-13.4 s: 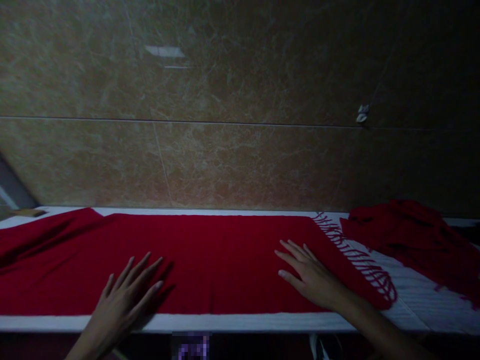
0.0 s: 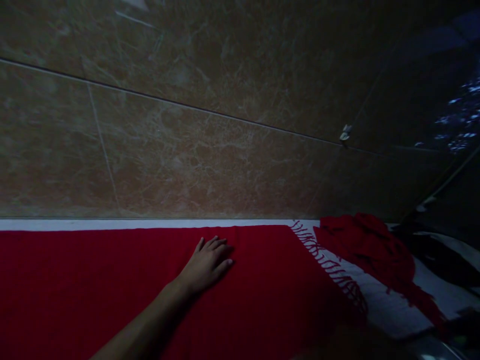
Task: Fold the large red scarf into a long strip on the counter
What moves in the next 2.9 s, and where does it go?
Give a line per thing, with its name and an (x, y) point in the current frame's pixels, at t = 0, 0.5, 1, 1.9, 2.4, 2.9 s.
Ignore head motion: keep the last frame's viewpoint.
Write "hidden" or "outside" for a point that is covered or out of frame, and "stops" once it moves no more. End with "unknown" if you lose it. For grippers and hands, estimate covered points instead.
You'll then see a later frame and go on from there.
large red fringed scarf: (150, 295) (158, 289) (148, 294) (170, 338) stops

